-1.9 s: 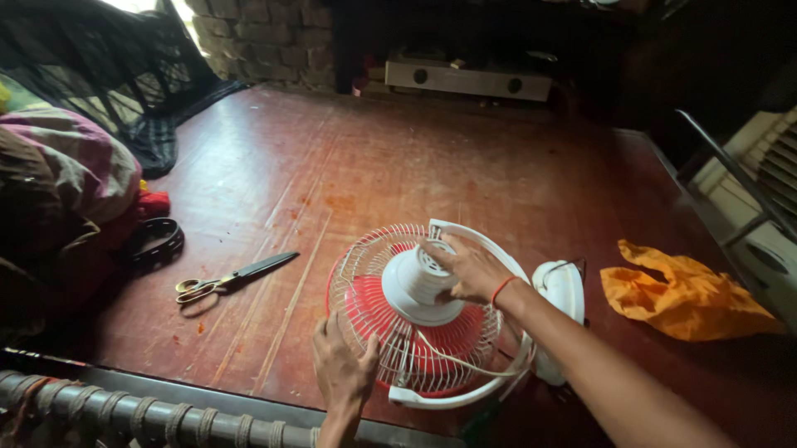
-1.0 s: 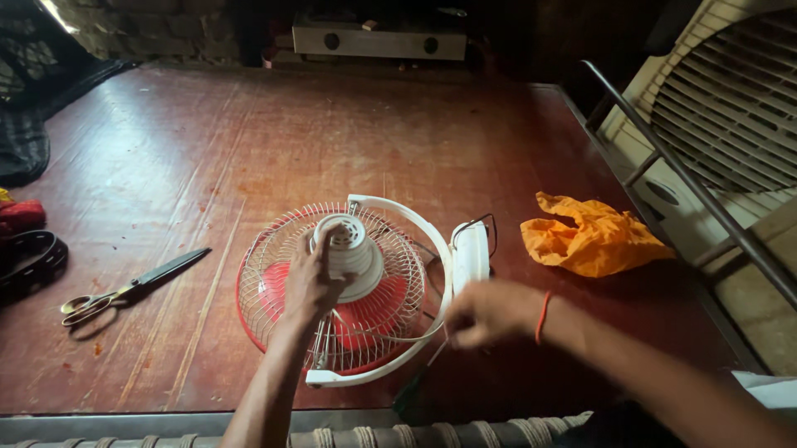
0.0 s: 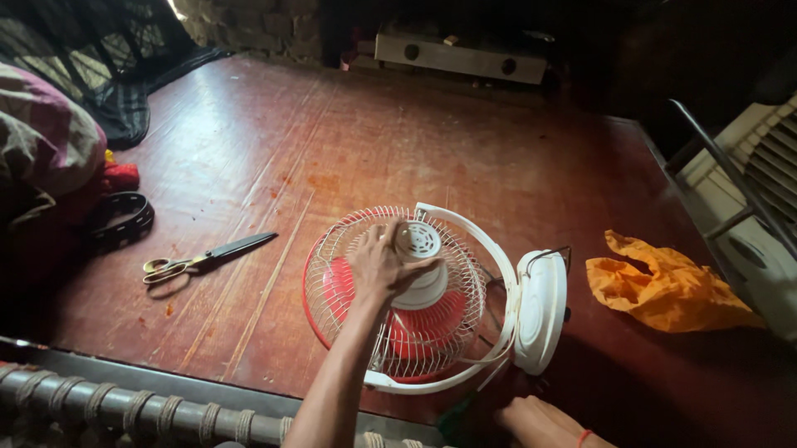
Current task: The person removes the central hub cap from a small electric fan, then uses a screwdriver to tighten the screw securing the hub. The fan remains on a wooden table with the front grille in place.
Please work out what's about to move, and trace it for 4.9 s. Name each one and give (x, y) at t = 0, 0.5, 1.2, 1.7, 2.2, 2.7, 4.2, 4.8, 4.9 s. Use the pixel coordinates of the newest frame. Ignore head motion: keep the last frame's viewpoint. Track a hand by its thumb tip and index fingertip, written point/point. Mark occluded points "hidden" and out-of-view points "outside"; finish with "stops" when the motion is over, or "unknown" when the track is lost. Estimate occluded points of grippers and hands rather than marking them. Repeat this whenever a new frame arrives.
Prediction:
white plastic fan motor cap: (418, 260) (417, 257) (411, 250) (407, 245) (407, 247) (408, 246) (415, 239) stops
left hand: (437, 267)/(397, 224) (436, 266)/(398, 223) (431, 260)/(395, 221) (430, 260)/(392, 218) (432, 262)/(390, 219) (431, 263)/(392, 220) (434, 254)/(402, 212) stops
right hand: (515, 434)/(511, 428) (457, 264)/(460, 255) (425, 236)/(420, 229) (424, 238)/(419, 229) (424, 239)/(415, 227) (420, 237)/(417, 227) (439, 234)/(442, 231) stops

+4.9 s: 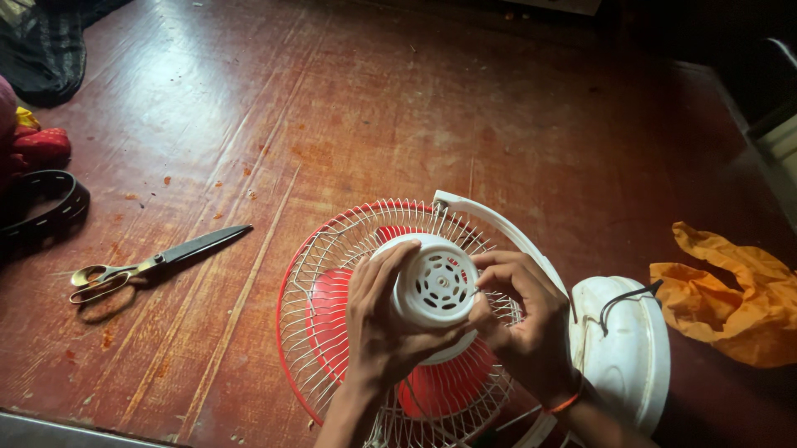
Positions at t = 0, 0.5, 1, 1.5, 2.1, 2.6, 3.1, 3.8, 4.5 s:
small metal screw: (476, 290) (492, 300) (473, 285) (465, 286) (463, 278) (461, 280) (448, 270) hidden hidden
left hand: (467, 325)/(412, 243) (486, 335)/(440, 255) (469, 316)/(413, 236) (459, 311)/(409, 238) (459, 311)/(407, 237) (458, 309)/(408, 237) (460, 315)/(407, 237) (466, 315)/(407, 243) (462, 318)/(407, 246)
right hand: (475, 297)/(482, 285) (496, 305)/(500, 289) (477, 293)/(480, 280) (465, 290)/(471, 278) (464, 283)/(470, 272) (463, 286)/(469, 273) (455, 273)/(456, 259) (442, 278)/(442, 265) (436, 264)/(434, 255)

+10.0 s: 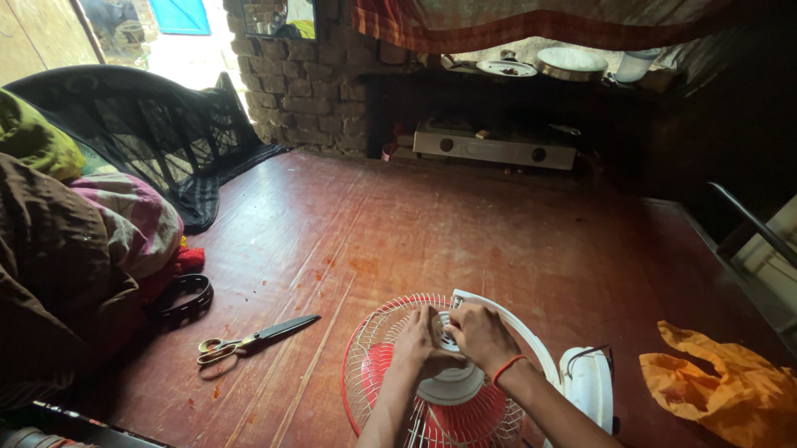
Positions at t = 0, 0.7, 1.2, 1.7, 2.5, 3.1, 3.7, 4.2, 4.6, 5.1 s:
right hand: (448, 328)/(454, 325) (453, 328)/(452, 322) (449, 326)/(456, 322) (457, 321)/(460, 322) (467, 332)/(467, 327) (461, 331)/(457, 319) (468, 331)/(458, 320) (463, 329)/(459, 321) (460, 327)/(456, 320) (457, 327)/(455, 318)

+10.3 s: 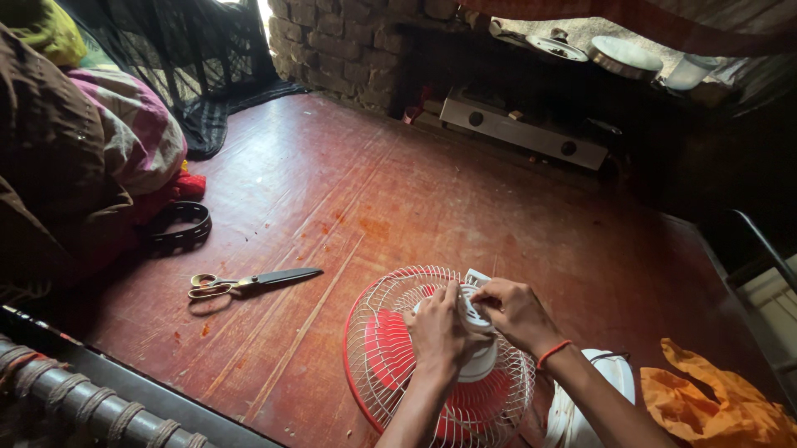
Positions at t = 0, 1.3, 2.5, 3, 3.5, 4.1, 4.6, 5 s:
white plastic fan motor cap: (471, 325) (469, 324) (476, 319) (487, 304) (481, 319) (465, 318) stops
left hand: (490, 339)/(455, 290) (490, 346)/(452, 282) (500, 344)/(452, 284) (507, 304)/(478, 274) (499, 330)/(473, 272) (483, 343)/(454, 284) (489, 344)/(453, 285) (491, 342)/(450, 285)
right hand: (479, 306)/(473, 297) (479, 306)/(478, 303) (486, 299)/(487, 293) (508, 269)/(501, 266) (503, 293)/(499, 285) (485, 311)/(482, 301) stops

